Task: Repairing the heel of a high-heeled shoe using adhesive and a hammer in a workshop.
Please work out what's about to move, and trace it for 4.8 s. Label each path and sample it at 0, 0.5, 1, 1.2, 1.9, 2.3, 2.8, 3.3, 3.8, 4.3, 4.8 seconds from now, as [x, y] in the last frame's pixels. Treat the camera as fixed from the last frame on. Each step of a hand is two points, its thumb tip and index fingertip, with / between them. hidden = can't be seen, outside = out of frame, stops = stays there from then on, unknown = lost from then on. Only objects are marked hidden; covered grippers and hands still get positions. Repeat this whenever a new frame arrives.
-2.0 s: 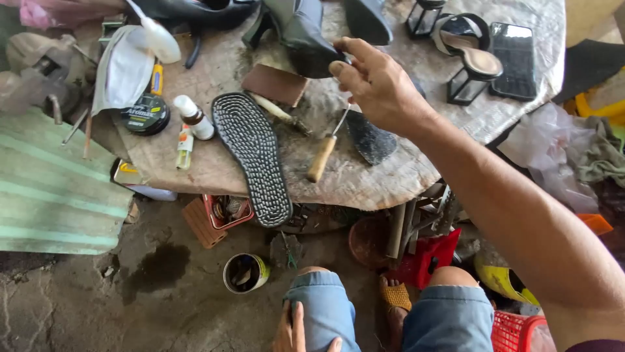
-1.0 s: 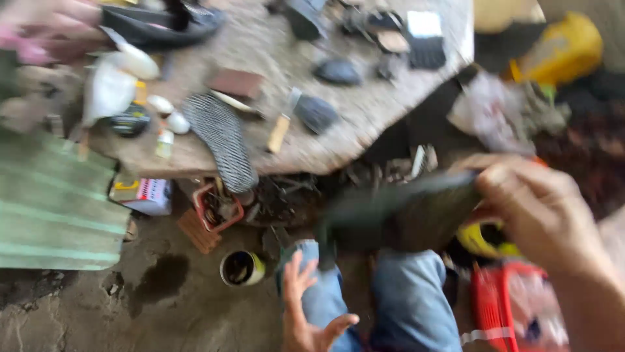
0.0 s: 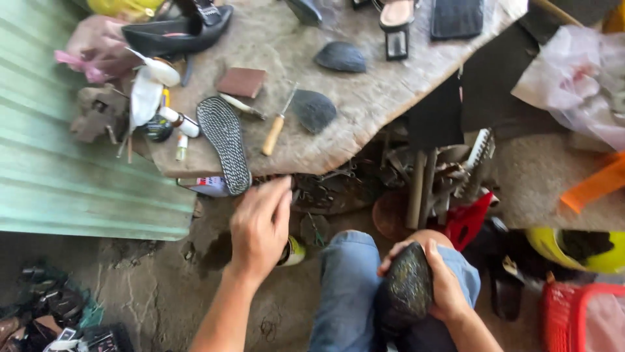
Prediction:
black high-heeled ankle boot: [403, 293] [402, 287] [402, 287] [400, 288] [394, 299] [394, 300] [412, 315] [417, 314] [417, 315] [419, 313] [433, 317]
pointed black rubber half-sole with zigzag tread: [313, 110] [309, 99] [340, 255] [342, 277] [391, 289] [392, 289] [407, 346] [413, 338] [415, 337] [425, 337] [448, 338]
left hand: [288, 193]/[290, 180] [322, 111]/[303, 89] [321, 253]/[326, 264] [338, 294]/[332, 283] [378, 281]/[373, 293] [382, 280]/[375, 292] [391, 329]/[391, 346] [401, 325]/[400, 337] [403, 322]/[401, 335] [412, 325]/[410, 333] [456, 345]/[433, 340]
right hand: [429, 240]/[392, 253] [426, 237]/[389, 250] [428, 240]/[390, 247] [430, 241]/[392, 249] [413, 236]/[369, 248] [416, 238]/[370, 248] [437, 281]/[389, 296] [434, 284]/[392, 301] [435, 287]/[393, 301] [453, 300]/[405, 294] [465, 314]/[439, 304]

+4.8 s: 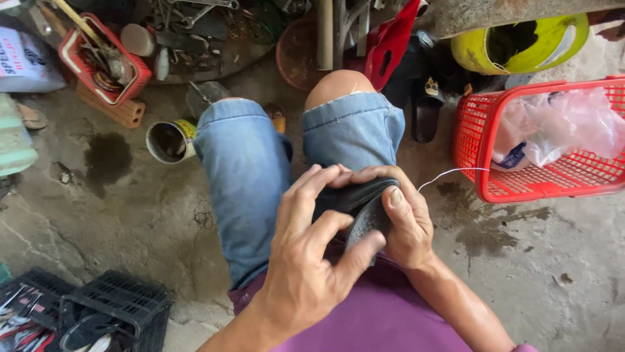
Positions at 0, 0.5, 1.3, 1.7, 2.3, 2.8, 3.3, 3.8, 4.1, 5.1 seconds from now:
black high-heeled ankle boot: [350, 203] [346, 196] [334, 178] [329, 175] [341, 174] [345, 179] [282, 199] [238, 209] [264, 209] [342, 221]
pointed black rubber half-sole with zigzag tread: [369, 223] [382, 208] [341, 163] [337, 158] [348, 163] [408, 168] [356, 208] [268, 286] [276, 272] [325, 269]
left hand: [379, 235]/[350, 233] [368, 226]/[347, 243] [321, 169]/[326, 192] [312, 155]/[326, 165] [342, 181]/[335, 178] [299, 273]/[295, 273] [225, 217]/[197, 165] [181, 205]/[153, 131] [230, 196]/[231, 139] [298, 239]/[328, 187]
right hand: [389, 193]/[357, 181] [419, 174]/[383, 166] [375, 124]/[344, 113] [371, 115]/[343, 115] [382, 120]/[356, 118] [454, 131]/[423, 115] [405, 169]/[374, 160] [298, 289]/[281, 276] [289, 302]/[278, 287] [304, 302]/[296, 302]

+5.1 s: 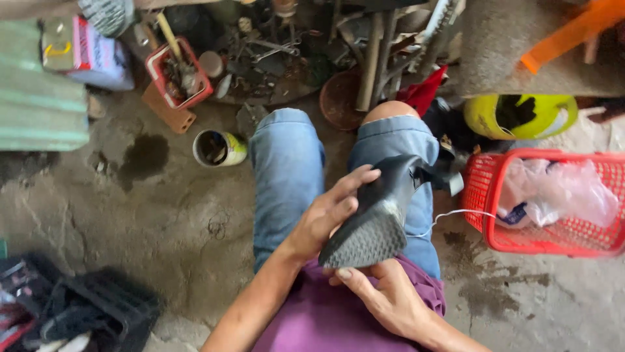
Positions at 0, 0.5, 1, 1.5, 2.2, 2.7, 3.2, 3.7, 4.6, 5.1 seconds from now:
black high-heeled ankle boot: [384, 203] [453, 213] [479, 264] [430, 273] [528, 287] [382, 258] [331, 239] [367, 183] [382, 218] [409, 221]
pointed black rubber half-sole with zigzag tread: [365, 241] hidden hidden hidden [574, 274] [423, 263] [379, 270] [365, 238] [377, 263] [400, 267]
left hand: [355, 201]/[376, 174] outside/[531, 288] [432, 264]/[440, 237] [291, 183]/[263, 153] [335, 184]/[324, 144] [335, 227]/[345, 224] [298, 225]/[299, 195] [379, 254]/[334, 172] [383, 284]/[358, 210] [376, 291]/[376, 244]
right hand: [342, 270]/[328, 277] [337, 292]/[329, 278] [511, 251]/[498, 245] [414, 285]/[442, 268] [560, 309]/[532, 263] [450, 317]/[399, 206] [401, 281]/[375, 245] [365, 266]/[367, 232] [393, 267]/[398, 255] [419, 266]/[441, 253]

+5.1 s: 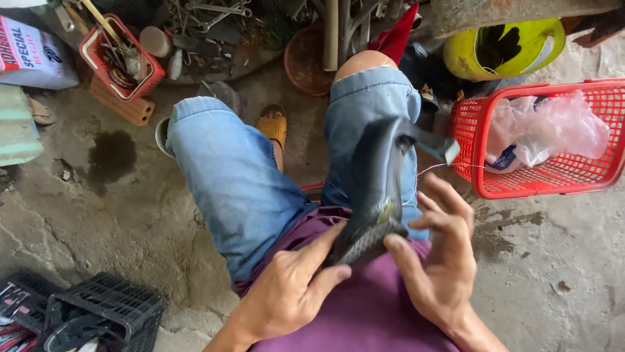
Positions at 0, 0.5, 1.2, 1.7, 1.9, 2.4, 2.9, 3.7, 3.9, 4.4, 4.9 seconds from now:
black high-heeled ankle boot: [378, 191] [367, 215] [365, 210] [400, 205] [395, 205] [379, 208] [378, 203] [331, 152] [330, 152] [335, 161] [335, 175]
pointed black rubber half-sole with zigzag tread: [371, 243] [337, 263] [342, 254] [404, 233] [395, 236] [356, 250] [354, 252] [282, 184] [303, 189] [334, 199] [345, 235]
left hand: [347, 272]/[343, 222] [310, 275]/[313, 236] [314, 277]/[307, 237] [374, 274]/[361, 212] [347, 260]/[358, 208] [317, 261]/[334, 221] [343, 258]/[342, 218] [277, 200]/[294, 177] [303, 201]/[307, 189] [341, 217]/[330, 191] [347, 248]/[335, 208]
right hand: [392, 238]/[413, 222] [357, 256]/[373, 246] [367, 237]/[381, 234] [445, 209]/[448, 215] [438, 214]/[442, 216] [386, 238]/[397, 235] [365, 247]/[407, 229] [376, 227]/[373, 187] [340, 251]/[391, 164] [355, 226]/[366, 176] [379, 238]/[369, 203]

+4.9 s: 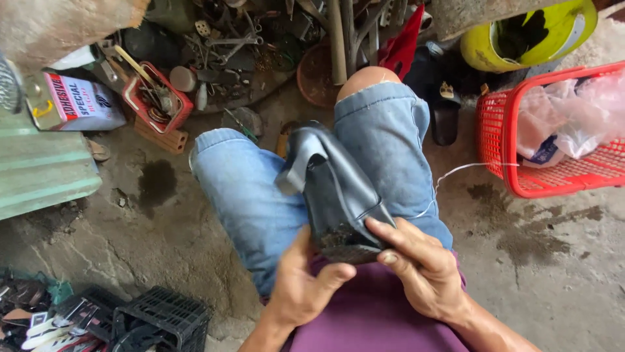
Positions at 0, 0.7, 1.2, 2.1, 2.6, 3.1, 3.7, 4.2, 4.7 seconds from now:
black high-heeled ankle boot: [337, 196] [334, 198] [361, 170] [366, 153] [376, 177] [354, 176] [376, 171] [359, 218] [316, 234]
pointed black rubber half-sole with zigzag tread: [350, 254] hidden hidden hidden hidden hidden hidden hidden [289, 212]
left hand: [350, 268]/[341, 227] [368, 257]/[349, 237] [319, 224]/[282, 151] [362, 202]/[341, 149] [389, 193]/[383, 160] [387, 204]/[377, 172] [379, 199]/[372, 165] [344, 234]/[346, 192] [266, 217]/[291, 216]
right hand: [384, 255]/[373, 221] [379, 245]/[372, 212] [413, 207]/[398, 171] [385, 186]/[397, 139] [386, 189]/[397, 173] [406, 192]/[404, 180] [430, 162]/[426, 150] [391, 182]/[381, 177] [333, 275]/[350, 238]

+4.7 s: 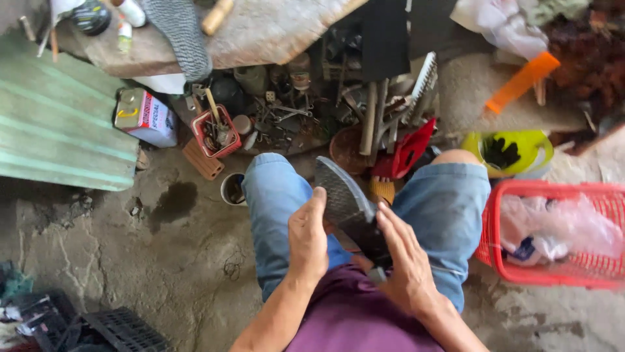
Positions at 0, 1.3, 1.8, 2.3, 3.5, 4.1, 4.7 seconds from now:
black high-heeled ankle boot: [353, 215] hidden hidden hidden [465, 170] [451, 168] [441, 166]
pointed black rubber half-sole with zigzag tread: [338, 194] hidden hidden hidden [455, 148] [437, 148] [425, 143]
metal hammer: hidden hidden [354, 96] [346, 100] [392, 185] [415, 178] [401, 153]
left hand: [321, 191]/[335, 202] [360, 107]/[358, 114] [366, 104]/[364, 112] [349, 98]/[347, 103] [400, 193]/[409, 174] [417, 188]/[414, 170] [410, 165]/[411, 145]

